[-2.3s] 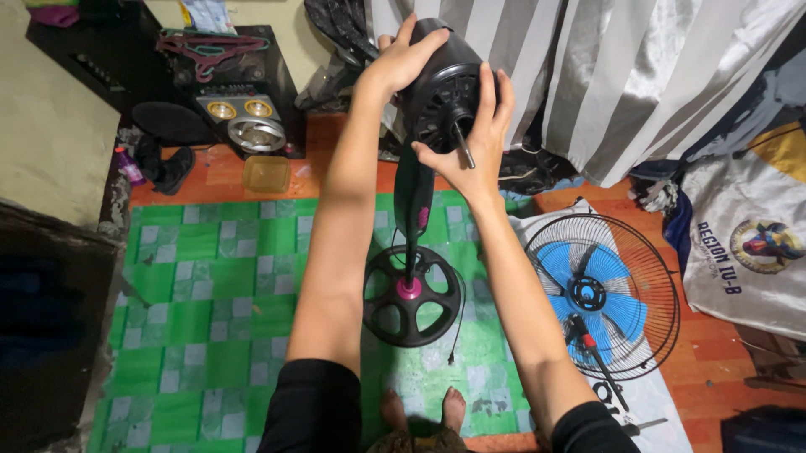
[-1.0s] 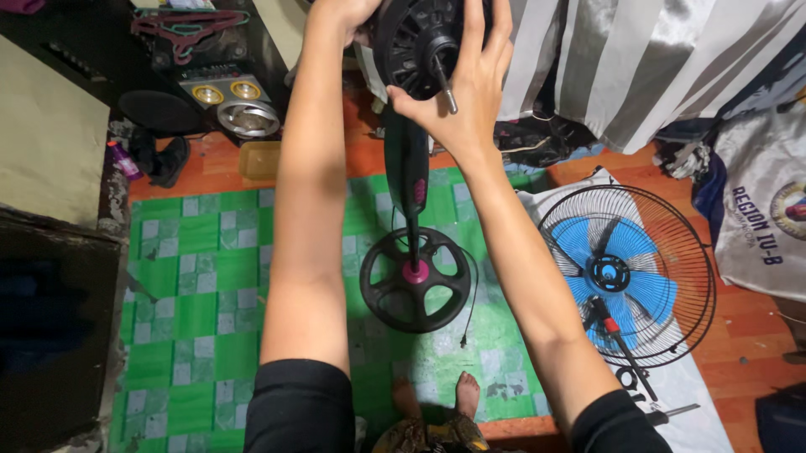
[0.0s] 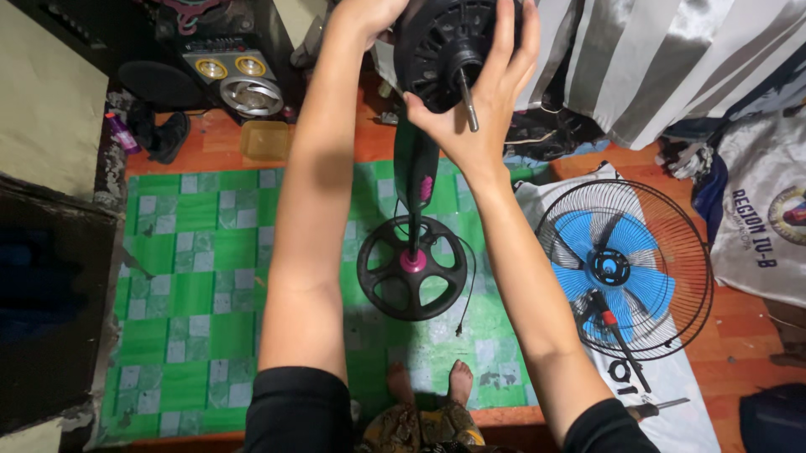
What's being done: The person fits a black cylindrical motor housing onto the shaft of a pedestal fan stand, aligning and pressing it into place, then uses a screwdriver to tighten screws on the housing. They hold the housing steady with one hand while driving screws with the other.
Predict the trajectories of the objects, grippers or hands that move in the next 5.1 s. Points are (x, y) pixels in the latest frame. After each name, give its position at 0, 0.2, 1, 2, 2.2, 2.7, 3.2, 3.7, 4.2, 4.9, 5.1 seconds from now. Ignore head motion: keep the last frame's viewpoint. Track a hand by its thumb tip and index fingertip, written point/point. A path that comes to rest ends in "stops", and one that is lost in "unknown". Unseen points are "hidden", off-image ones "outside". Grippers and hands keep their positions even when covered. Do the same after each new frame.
black cylindrical motor housing: (450, 35) (451, 31) (453, 10) (454, 17) (458, 24) (472, 23) (474, 26) (470, 30) (463, 40) (453, 38) (450, 42)
left hand: outside outside (407, 61)/outside (391, 54)/outside (389, 63)/outside (416, 61)/outside (416, 56)/outside (407, 65)/outside (393, 89)/outside (402, 100)/outside (393, 101)/outside
right hand: (410, 93)/(509, 10) (411, 91)/(513, 7) (408, 86)/outside (394, 88)/(525, 6) (396, 98)/(530, 24) (413, 102)/(550, 21) (407, 105)/(551, 18) (404, 115)/(547, 22) (399, 133)/(542, 40) (402, 130)/(540, 26) (396, 130)/(533, 31)

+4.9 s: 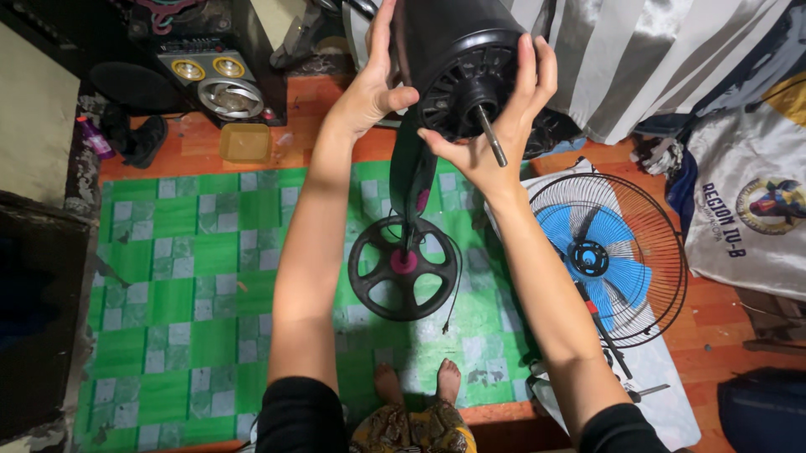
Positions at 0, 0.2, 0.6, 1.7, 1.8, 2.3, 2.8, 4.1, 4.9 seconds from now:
black cylindrical motor housing: (458, 53) (456, 56) (452, 53) (435, 23) (432, 21) (414, 23) (412, 18) (428, 111) (456, 135)
left hand: (413, 105)/(390, 0) (406, 106)/(387, 2) (402, 96)/(385, 3) (382, 64)/outside (379, 61)/outside (348, 36)/outside (352, 7)/outside (403, 182)/(367, 72) (426, 210)/(394, 96)
right hand: (415, 131)/(533, 45) (410, 131)/(528, 48) (409, 131)/(524, 43) (487, 44)/outside (484, 42)/(491, 2) (471, 21)/outside outside/(473, 1) (487, 156)/(489, 122) (521, 188)/(525, 155)

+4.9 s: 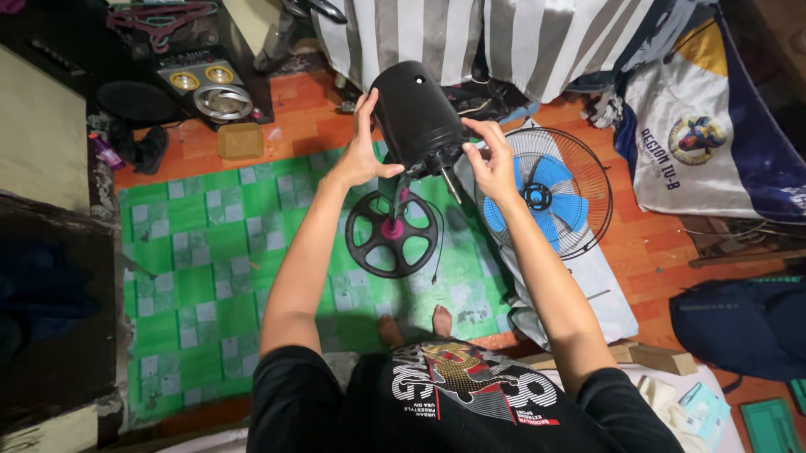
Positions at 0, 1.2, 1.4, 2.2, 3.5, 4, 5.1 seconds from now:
left hand: (403, 171)/(370, 90) (393, 174)/(366, 87) (396, 170)/(367, 83) (402, 170)/(397, 65) (402, 171)/(410, 78) (402, 169)/(406, 77) (395, 171)/(399, 78)
right hand: (466, 146)/(465, 121) (447, 153)/(446, 113) (445, 154)/(446, 115) (438, 152)/(439, 114) (441, 157)/(444, 117) (438, 155)/(440, 117) (437, 163)/(446, 125)

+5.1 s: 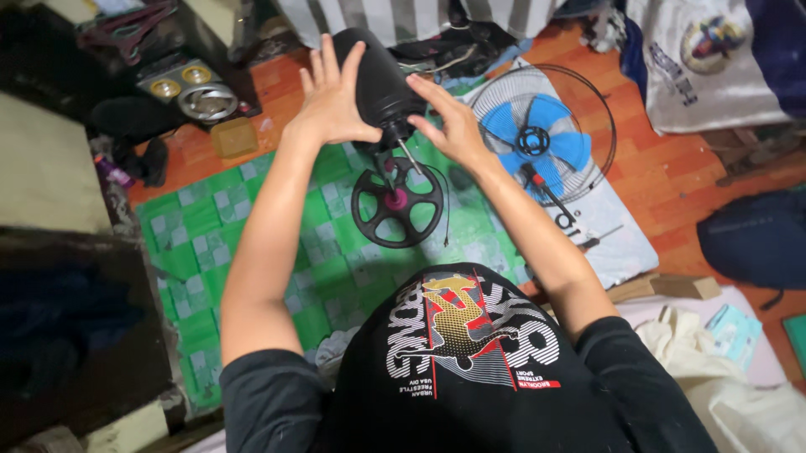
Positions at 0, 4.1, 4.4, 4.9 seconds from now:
black cylindrical motor housing: (377, 82) (327, 114) (356, 102) (377, 93)
gray and orange screwdriver: (598, 239) (641, 233) (630, 181) (515, 124)
left hand: (373, 139)/(357, 40) (322, 174)/(308, 67) (355, 165)/(336, 56) (374, 152)/(356, 48)
right hand: (412, 123)/(413, 81) (611, 242)/(614, 252) (594, 204)/(598, 208) (496, 170)/(498, 166)

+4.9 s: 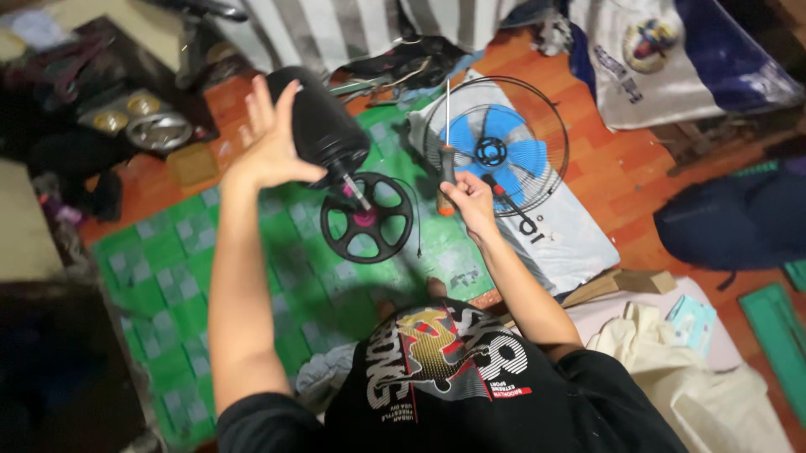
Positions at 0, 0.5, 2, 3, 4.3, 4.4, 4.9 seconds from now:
gray and orange screwdriver: (447, 150) (385, 120) (397, 93) (421, 131) (455, 131) (450, 136) (423, 141)
left hand: (320, 181)/(292, 82) (330, 170)/(304, 73) (348, 171)/(308, 74) (398, 186)/(391, 182) (380, 218)/(373, 213) (385, 219)/(379, 213) (394, 221)/(388, 216)
right hand: (443, 186)/(445, 182) (393, 167)/(394, 159) (426, 131)/(401, 134) (451, 152)/(413, 162) (465, 186)/(441, 173) (440, 198)/(436, 176) (405, 215)/(415, 186)

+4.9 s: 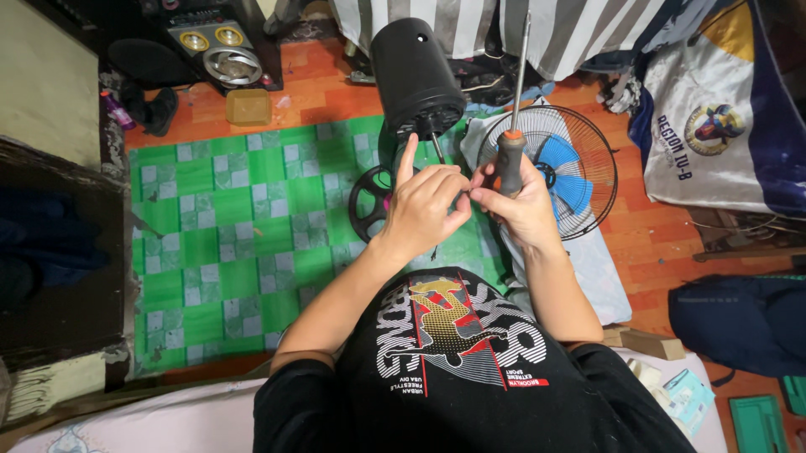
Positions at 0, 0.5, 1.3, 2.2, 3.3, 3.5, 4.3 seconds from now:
gray and orange screwdriver: (514, 130) (513, 131) (522, 133) (518, 144) (486, 213) (486, 214) (482, 223)
small metal screw: (467, 190) (467, 195) (469, 185) (456, 180) (419, 145) (419, 147) (419, 158)
left hand: (463, 195)/(461, 188) (463, 202)/(460, 193) (458, 191)/(462, 182) (442, 180)/(445, 172) (403, 146)/(411, 140) (405, 149)/(412, 140) (411, 162)/(410, 154)
right hand: (473, 194)/(490, 170) (470, 199)/(487, 173) (472, 194)/(488, 169) (469, 195)/(487, 175) (499, 249)/(506, 217) (498, 250)/(505, 218) (500, 260)/(498, 230)

